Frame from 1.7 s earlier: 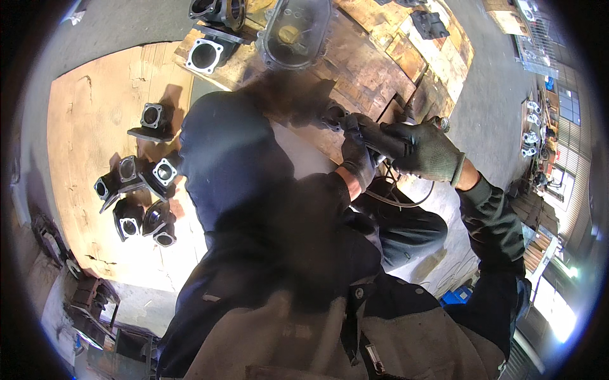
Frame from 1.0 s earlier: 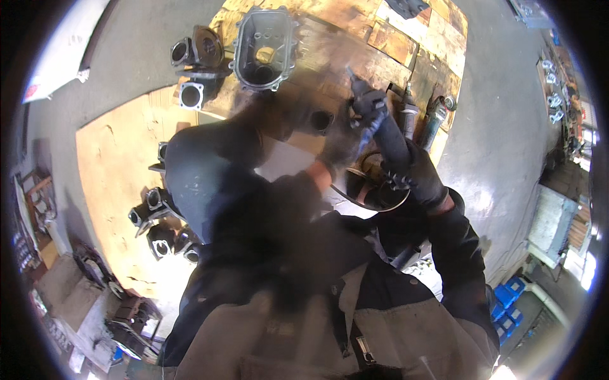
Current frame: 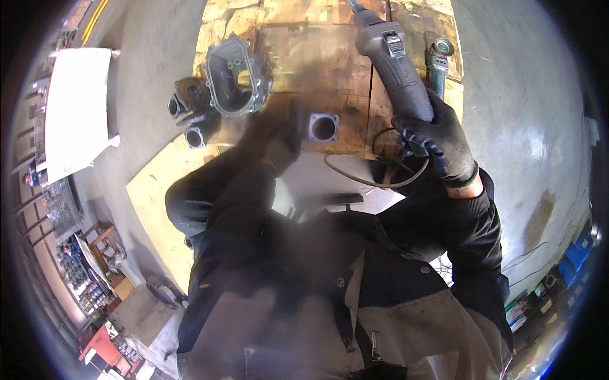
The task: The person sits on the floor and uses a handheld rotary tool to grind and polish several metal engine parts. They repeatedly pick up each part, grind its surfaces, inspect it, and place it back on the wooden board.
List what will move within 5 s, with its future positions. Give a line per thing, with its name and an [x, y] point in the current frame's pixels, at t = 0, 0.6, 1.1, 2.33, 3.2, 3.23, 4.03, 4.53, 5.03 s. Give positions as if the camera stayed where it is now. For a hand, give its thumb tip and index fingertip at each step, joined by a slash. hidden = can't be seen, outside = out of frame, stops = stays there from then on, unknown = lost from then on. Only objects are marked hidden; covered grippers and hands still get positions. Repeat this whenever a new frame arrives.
black straight die grinder: [396, 68] [390, 142] [371, 150] [363, 131] [360, 131] [360, 131] [368, 132] stops
left hand: [297, 144]/[297, 123] [303, 138]/[298, 122] [353, 127]/[375, 124] [343, 116]/[367, 109] [344, 116]/[366, 113] [344, 117]/[366, 113] [347, 119]/[367, 117] stops
right hand: [401, 121]/[402, 95] [409, 181]/[406, 133] [396, 182]/[373, 138] [381, 153]/[344, 121] [373, 156]/[334, 121] [375, 157]/[337, 121] [378, 161]/[368, 122] [374, 166]/[356, 121] [378, 167]/[356, 123]

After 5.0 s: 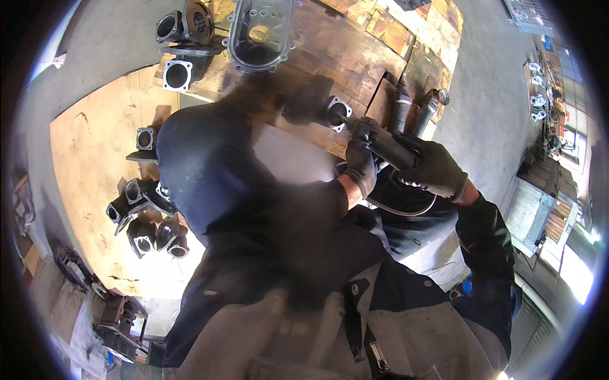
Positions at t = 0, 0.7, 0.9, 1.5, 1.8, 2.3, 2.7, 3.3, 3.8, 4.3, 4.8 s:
dark flanged metal casting: [317, 104] [317, 104] [309, 105] [300, 117] [319, 81] [340, 100] [369, 125] [330, 102] [286, 91] [313, 91] [315, 94]
black straight die grinder: [386, 145] [399, 146] [399, 120] [370, 90] [367, 85] [385, 101] stops
teal angle grinder: [427, 111] [427, 111] [427, 111] [427, 111] [427, 111] [427, 111] [427, 111] [427, 111] [427, 111] [421, 112] [416, 131]
left hand: [363, 123]/[375, 124] [390, 130]/[389, 122] [359, 107]/[346, 96] [310, 107]/[309, 104] [326, 99]/[323, 68] [361, 164]/[355, 108] [389, 205]/[384, 141] [324, 115]/[333, 104] [282, 95]/[280, 86] [322, 102]/[317, 82] [414, 135]/[408, 126]
right hand: [402, 178]/[392, 135] [408, 176]/[410, 137] [395, 148]/[408, 119] [354, 106]/[378, 86] [351, 105]/[372, 87] [378, 92]/[373, 67] [434, 195]/[449, 109] [365, 115]/[367, 88] [387, 122]/[402, 124] [398, 121]/[400, 125] [393, 156]/[407, 148]

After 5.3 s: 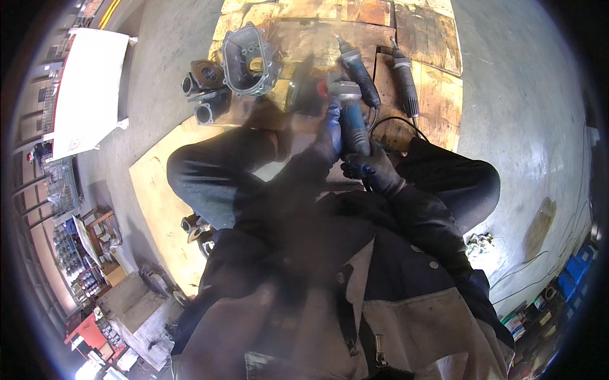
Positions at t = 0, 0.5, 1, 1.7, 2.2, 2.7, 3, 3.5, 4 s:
dark flanged metal casting: [306, 92] [306, 92] [306, 92] [306, 92] [306, 92] [312, 95] [308, 89] [312, 107] [310, 108]
teal angle grinder: [353, 119] [344, 117] [329, 111] [333, 109] [363, 97] [391, 88] [395, 83] [380, 102] [352, 127]
left hand: [335, 99]/[357, 102] [330, 103]/[347, 108] [342, 117]/[341, 114] [346, 112]/[346, 111] [355, 121]/[353, 107] [306, 91]/[301, 83] [304, 97]/[308, 88] [307, 135]/[302, 115] [342, 144]/[342, 135]
right hand: [346, 160]/[348, 144] [343, 156]/[347, 143] [334, 147]/[337, 137] [334, 148]/[340, 137] [351, 130]/[357, 116] [373, 120]/[376, 111] [377, 116]/[378, 109] [366, 135]/[372, 125] [344, 163]/[350, 148]

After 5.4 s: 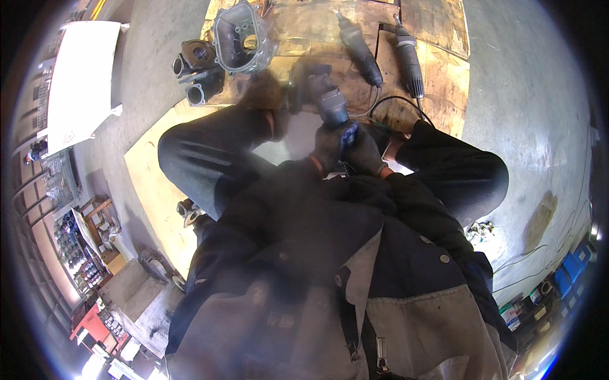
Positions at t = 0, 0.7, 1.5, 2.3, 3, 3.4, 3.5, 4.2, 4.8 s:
teal angle grinder: [334, 109] [338, 108] [338, 106] [348, 102] [380, 102] [370, 97] [368, 98] [391, 6] [446, 46]
left hand: [353, 127]/[350, 124] [357, 127]/[354, 124] [358, 123]/[355, 122] [367, 119]/[366, 116] [376, 103]/[387, 106] [378, 121]/[381, 119] [373, 119]/[376, 116] [403, 26]/[414, 18] [305, 42]/[311, 32]
right hand: [336, 146]/[345, 130] [343, 141]/[346, 131] [343, 137]/[347, 130] [349, 133]/[356, 121] [369, 134]/[372, 119] [358, 140]/[367, 123] [354, 137]/[364, 118] [408, 69]/[401, 59] [444, 67]/[442, 67]

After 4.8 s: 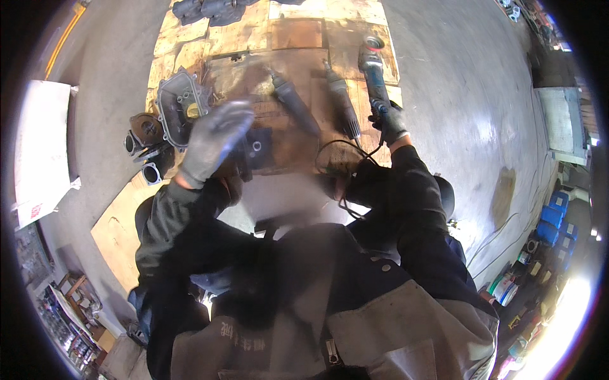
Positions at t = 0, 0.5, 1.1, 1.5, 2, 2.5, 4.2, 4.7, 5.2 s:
dark flanged metal casting: [255, 149] [255, 149] [255, 151] [252, 147] [248, 140] [248, 140] [248, 140] [243, 130] [250, 142]
gray die grinder with ribbed end: [344, 104] [344, 104] [344, 104] [341, 98] [327, 52] [281, 161] [280, 147] [322, 87] [321, 83]
teal angle grinder: [376, 83] [364, 74] stops
left hand: [246, 121]/[250, 107] [201, 99]/[210, 85] [250, 144]/[237, 133] [254, 152]/[242, 156] [278, 130]/[266, 111] [292, 134]/[311, 133] [298, 123]/[311, 122] [258, 121]/[240, 117] [236, 127]/[241, 127]
right hand: [376, 101]/[375, 101] [376, 103]/[376, 104] [374, 98]/[382, 98] [342, 121]/[358, 113] [343, 85]/[353, 59] [316, 176]/[301, 138] [307, 173]/[291, 138] [328, 113]/[337, 83] [323, 105]/[331, 83]

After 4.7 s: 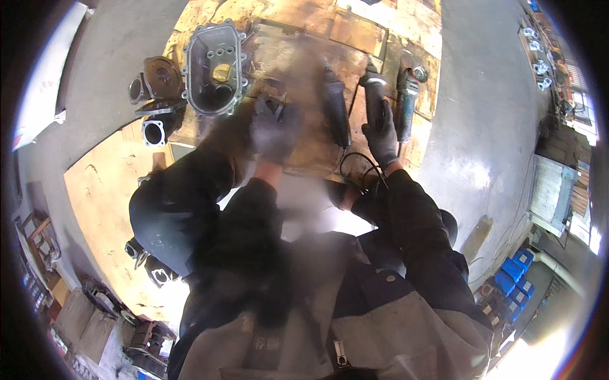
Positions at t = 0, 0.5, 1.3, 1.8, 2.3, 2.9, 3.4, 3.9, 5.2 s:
dark flanged metal casting: [274, 113] [279, 128] outside outside [245, 312] [325, 151] [289, 124] [275, 136] [280, 134]
black straight die grinder: [335, 108] [335, 108] [335, 108] [335, 108] [335, 108] [335, 108] [335, 108] [333, 110] [351, 173]
left hand: [299, 111]/[279, 99] [276, 111]/[277, 111] unknown
right hand: [364, 126]/[384, 100] [362, 116]/[377, 97] outside unknown

